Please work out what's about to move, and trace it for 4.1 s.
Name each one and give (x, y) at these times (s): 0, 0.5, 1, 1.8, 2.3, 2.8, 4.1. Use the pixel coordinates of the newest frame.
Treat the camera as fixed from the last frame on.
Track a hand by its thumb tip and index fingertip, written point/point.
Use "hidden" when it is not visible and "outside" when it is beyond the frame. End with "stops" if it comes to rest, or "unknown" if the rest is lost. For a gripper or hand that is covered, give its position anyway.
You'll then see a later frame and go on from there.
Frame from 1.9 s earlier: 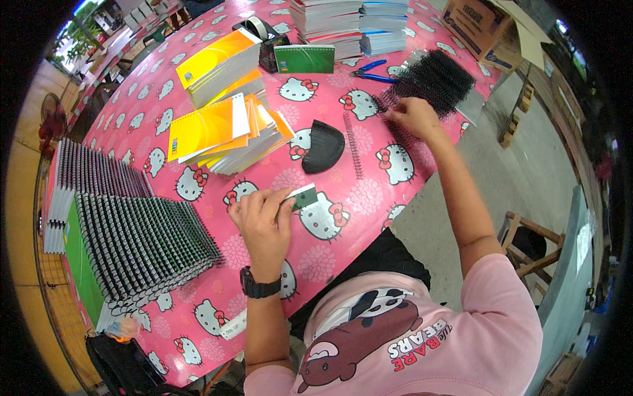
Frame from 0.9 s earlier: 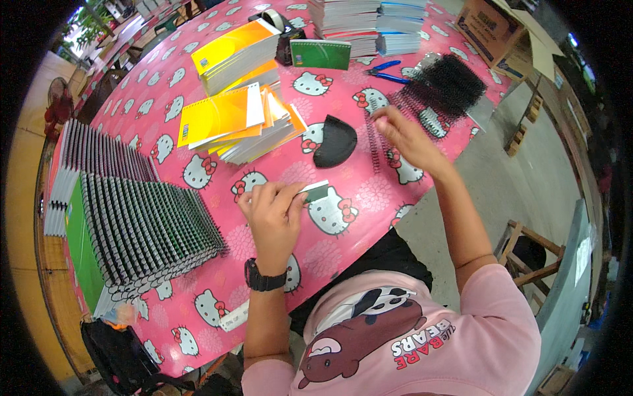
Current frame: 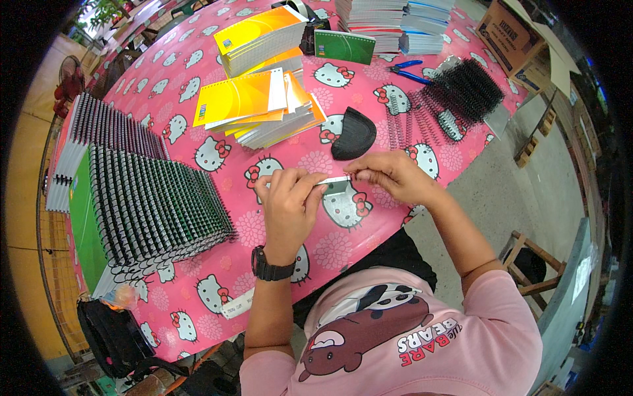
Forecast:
green notebook: (309, 188) (311, 199) (309, 200) (314, 193) (326, 190) (332, 189) (198, 333)
black rubber pad: (353, 134) (352, 133) (351, 142) (354, 177) (344, 167) (351, 145) (342, 150)
black spiral binding coil: (376, 176) (381, 195) (378, 207) (358, 197) (339, 191) (329, 179) (158, 304)
left hand: (323, 189)/(322, 178) (348, 201)/(345, 181) (352, 205)/(345, 189) (331, 194)/(307, 158) (322, 194)/(299, 180) (324, 186)/(302, 179) (186, 298)/(96, 248)
right hand: (361, 185)/(348, 167) (356, 154)/(351, 115) (354, 167)/(347, 136) (372, 182)/(352, 173) (361, 176)/(341, 170) (349, 164)/(343, 134) (167, 280)/(118, 218)

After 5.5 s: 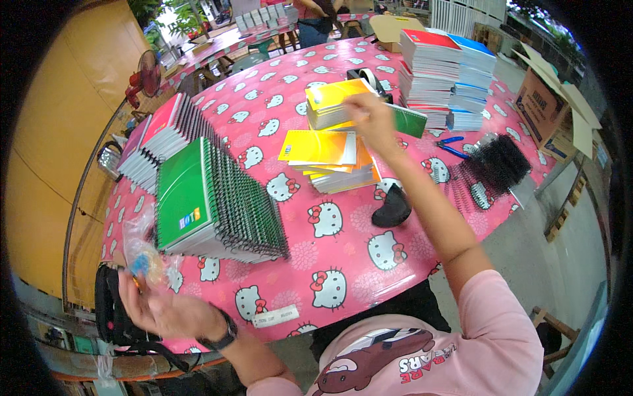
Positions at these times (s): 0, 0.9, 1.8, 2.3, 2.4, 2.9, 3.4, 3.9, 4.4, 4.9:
green notebook: (407, 121) (367, 238) (365, 243) stops
black spiral binding coil: hidden (448, 196) (449, 199) (417, 226) (416, 229) (413, 236) (415, 235) (416, 238) (413, 251) (414, 264)
left hand: (147, 307)/(123, 281) (354, 245)/(348, 229) (368, 243)/(378, 232) (365, 240)/(376, 232) (364, 240)/(375, 232) (364, 242)/(377, 232) (369, 241)/(376, 232) (378, 242)/(377, 235) (381, 250)/(378, 242) (392, 259)/(389, 247)
right hand: (350, 108)/(349, 100) (395, 243)/(396, 237) (435, 164)/(442, 163) (403, 237)/(400, 221) (401, 243)/(398, 228) (401, 246)/(395, 233) (403, 246)/(403, 233) (403, 242)/(406, 235) (395, 250)/(388, 235) (399, 226)/(399, 190)

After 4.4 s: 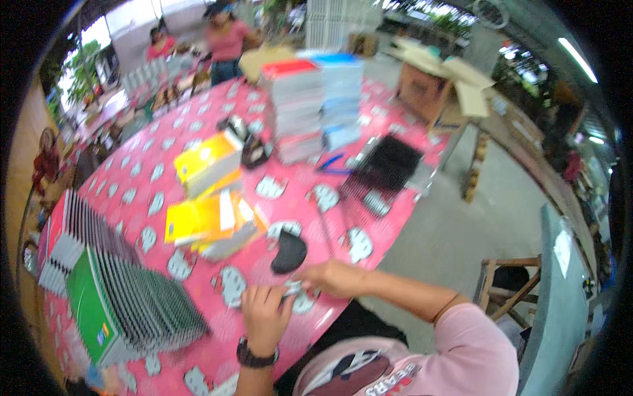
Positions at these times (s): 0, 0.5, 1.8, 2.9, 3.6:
green notebook: (269, 296) (272, 299) (276, 299) (285, 293) (279, 290)
black rubber pad: (289, 251) (289, 251) (299, 289) (275, 282) (273, 251)
black spiral binding coil: (321, 287) (326, 300) (309, 300) (284, 295) (273, 287)
left hand: (291, 296)/(285, 291) (305, 301)/(298, 291) (294, 303)/(279, 287) (284, 296)/(258, 289) (280, 286)/(257, 281)
right hand: (306, 290)/(293, 278) (302, 265)/(289, 231) (321, 284)/(301, 284) (283, 282)/(271, 276) (276, 301)/(265, 275)

